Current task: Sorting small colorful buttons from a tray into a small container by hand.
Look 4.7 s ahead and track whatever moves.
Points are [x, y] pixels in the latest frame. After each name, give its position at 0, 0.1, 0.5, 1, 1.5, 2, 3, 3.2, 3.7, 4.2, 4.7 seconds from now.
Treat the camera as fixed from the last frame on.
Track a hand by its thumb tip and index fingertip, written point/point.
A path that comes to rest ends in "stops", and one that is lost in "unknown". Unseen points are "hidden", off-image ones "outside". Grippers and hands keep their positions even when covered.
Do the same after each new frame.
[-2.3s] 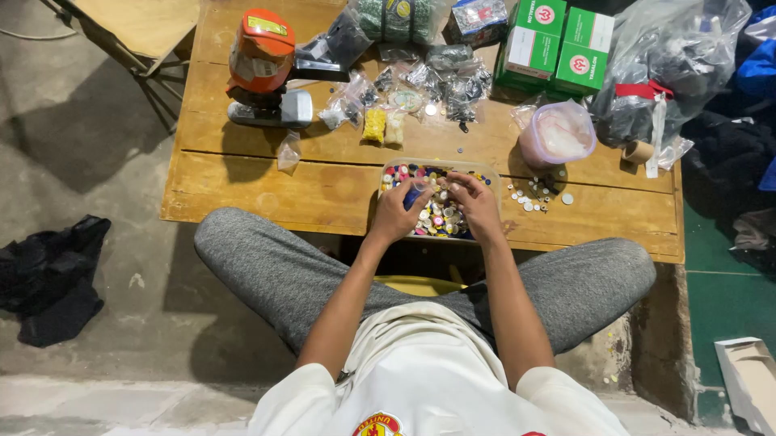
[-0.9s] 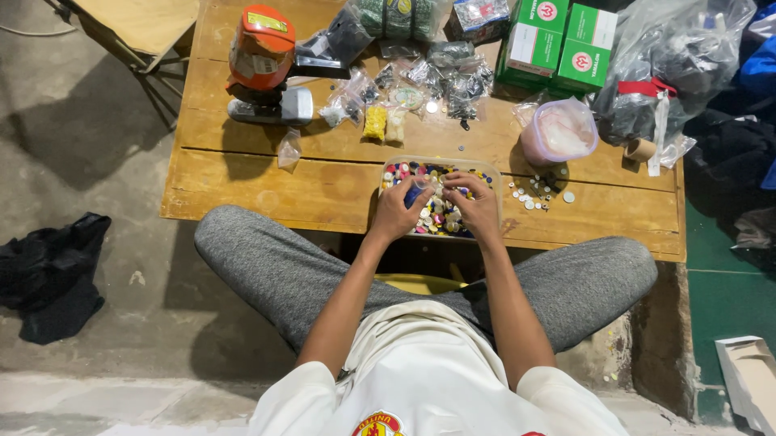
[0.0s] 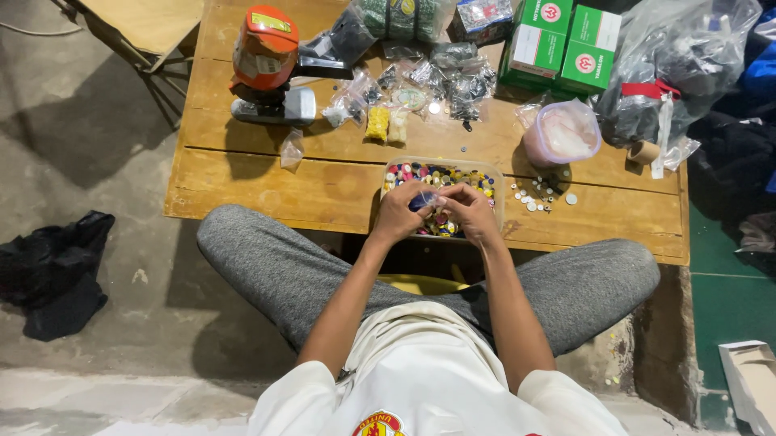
small clear bag of blue buttons: [423, 201] [425, 202] [427, 201] [427, 202] [424, 200] [421, 202] [421, 189] [420, 186] [418, 187] [420, 193] [430, 200]
left hand: [435, 207]/[438, 191] [438, 204]/[439, 193] [436, 201]/[438, 192] [436, 202]/[438, 194] [441, 206]/[436, 190] [436, 211]/[434, 195] [434, 199]/[426, 179] [432, 195]/[425, 178] [431, 194]/[426, 183] [435, 196]/[430, 185] [437, 208]/[440, 192]
right hand: [438, 202]/[443, 196] [439, 203]/[443, 198] [439, 201]/[444, 195] [436, 202]/[441, 190] [451, 191]/[456, 182] [431, 203]/[434, 191] [444, 200]/[444, 187] [453, 192]/[452, 181] [447, 202]/[453, 180] [448, 199]/[444, 191] [446, 193]/[444, 186]

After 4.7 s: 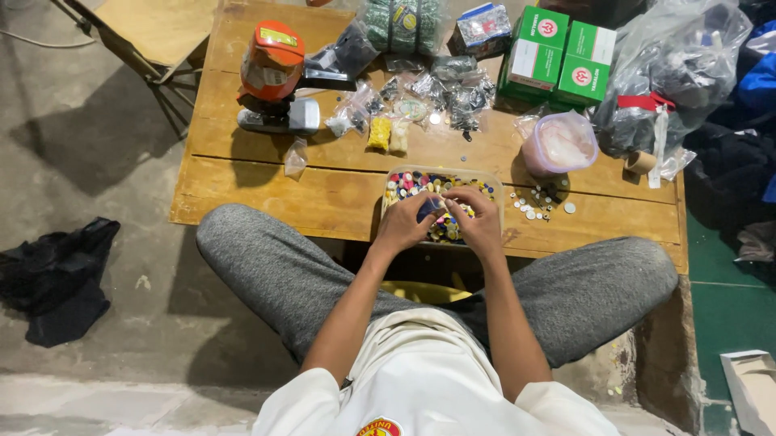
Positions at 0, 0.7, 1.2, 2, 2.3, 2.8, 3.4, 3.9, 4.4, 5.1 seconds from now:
small clear bag of blue buttons: [430, 207] [422, 200] [421, 200] [422, 199] [421, 200] [430, 207] [427, 209] [425, 193] [413, 193] [418, 195]
left hand: [438, 215]/[441, 199] [434, 200]/[433, 191] [434, 200]/[432, 191] [436, 201]/[433, 191] [434, 200]/[430, 191] [440, 213]/[437, 195] [436, 220]/[440, 196] [438, 210]/[424, 183] [433, 199]/[421, 185] [431, 201]/[429, 185]
right hand: [446, 200]/[444, 193] [437, 207]/[434, 196] [462, 199]/[452, 182] [449, 202]/[451, 184] [450, 203]/[452, 195] [456, 196]/[459, 186] [438, 205]/[439, 198] [433, 204]/[434, 191] [447, 204]/[444, 189] [450, 199]/[451, 184]

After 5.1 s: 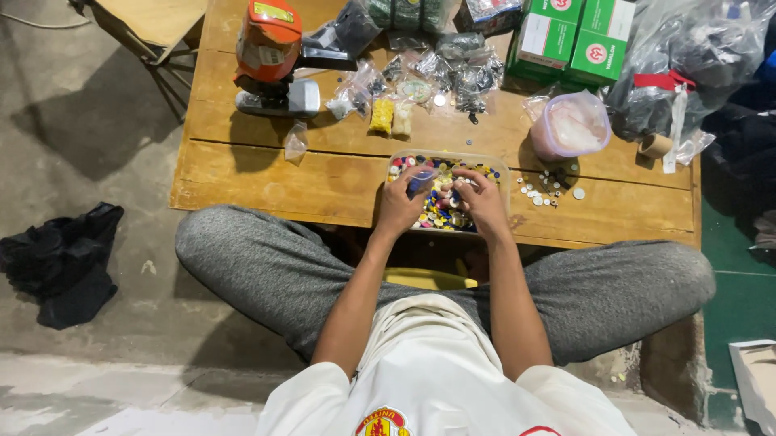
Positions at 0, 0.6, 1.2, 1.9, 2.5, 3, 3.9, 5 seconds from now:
small clear bag of blue buttons: [420, 180] [421, 185] [419, 183] [419, 183] [427, 193] [417, 183] [416, 184] [428, 193]
left hand: [434, 187]/[431, 170] [437, 185]/[431, 168] [437, 181]/[427, 172] [435, 180]/[427, 172] [441, 197]/[439, 184] [432, 178]/[431, 173] [432, 180]/[430, 175] [442, 197]/[441, 184]
right hand: [454, 185]/[455, 169] [450, 188]/[459, 162] [449, 182]/[453, 177] [455, 182]/[455, 168] [446, 190]/[442, 179] [434, 202]/[430, 193] [459, 174]/[461, 169] [441, 186]/[441, 178]

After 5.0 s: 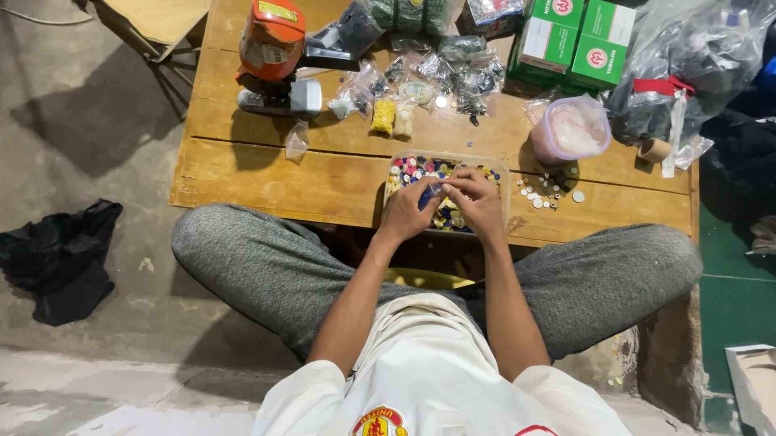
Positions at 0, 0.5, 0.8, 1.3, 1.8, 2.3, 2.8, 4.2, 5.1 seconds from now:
small clear bag of blue buttons: [429, 194] [425, 192] [425, 189] [424, 190] [425, 191] [432, 195] [412, 185] stops
left hand: [443, 198]/[442, 185] [442, 187]/[439, 179] [441, 186]/[436, 179] [440, 186]/[435, 180] [441, 187]/[436, 180] [444, 200]/[443, 185] [424, 176]/[426, 172] stops
right hand: [442, 187]/[442, 179] [445, 196]/[454, 173] [443, 191]/[444, 176] [464, 184]/[454, 168] [448, 183]/[445, 176] [446, 183]/[445, 176] [427, 191]/[419, 171] [456, 189]/[453, 164] [454, 184]/[453, 175]

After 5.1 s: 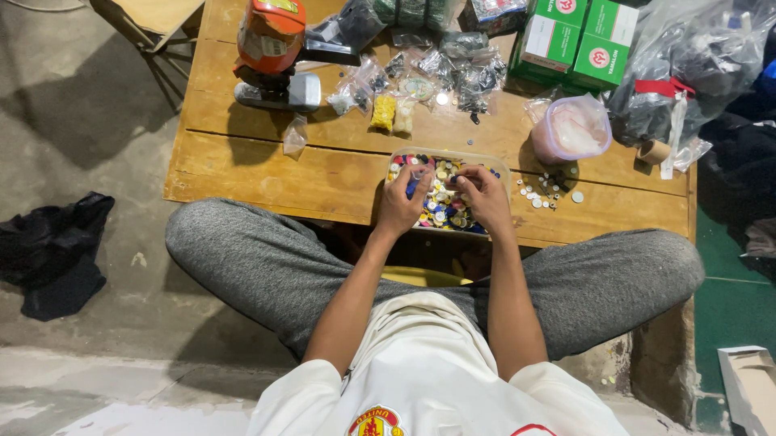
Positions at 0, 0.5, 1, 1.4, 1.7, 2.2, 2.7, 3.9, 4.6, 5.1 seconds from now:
small clear bag of blue buttons: [415, 183] [422, 188] [428, 190] [425, 184] [429, 177] [418, 174] [423, 177] [434, 189] [431, 186] [441, 184]
left hand: [430, 176]/[429, 173] [438, 183]/[436, 176] [443, 189]/[440, 180] [444, 193]/[437, 171] [445, 192]/[432, 163] [434, 183]/[426, 163] [436, 181]/[427, 173] [437, 197]/[447, 181] [437, 206]/[444, 173] [445, 195]/[449, 178]
right hand: [455, 182]/[453, 172] [460, 176]/[461, 167] [447, 180]/[450, 170] [460, 177]/[460, 167] [432, 206]/[435, 195] [457, 181]/[453, 171] [452, 186]/[452, 172] [455, 185]/[452, 177] [451, 178]/[451, 173] [452, 189]/[453, 181]

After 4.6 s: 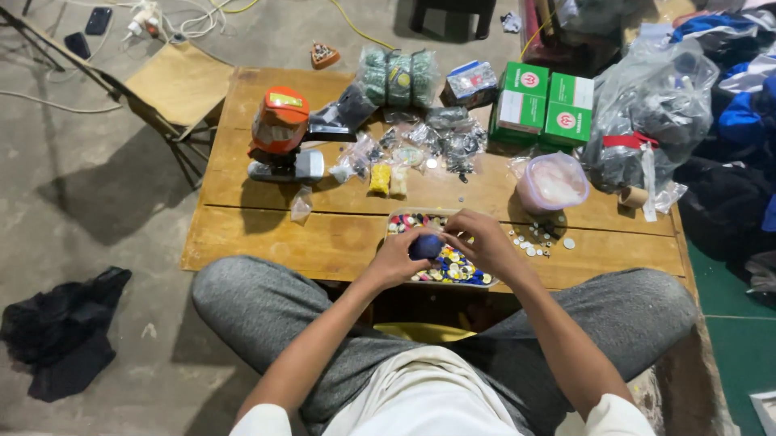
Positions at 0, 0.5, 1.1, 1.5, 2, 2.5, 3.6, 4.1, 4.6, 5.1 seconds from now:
left hand: [433, 264]/[437, 233] [440, 254]/[442, 237] [445, 254]/[442, 238] [448, 254]/[442, 235] [445, 263]/[445, 233] [443, 258]/[436, 229] [437, 241]/[428, 225] [436, 240]/[427, 225] [441, 243]/[435, 234] [446, 258]/[443, 243]
right hand: [443, 237]/[442, 233] [445, 248]/[445, 240] [441, 249]/[440, 242] [443, 244]/[444, 240] [454, 242]/[449, 234] [466, 229]/[461, 212] [463, 233]/[452, 222] [451, 246]/[444, 221] [455, 251]/[452, 244] [443, 244]/[442, 236]

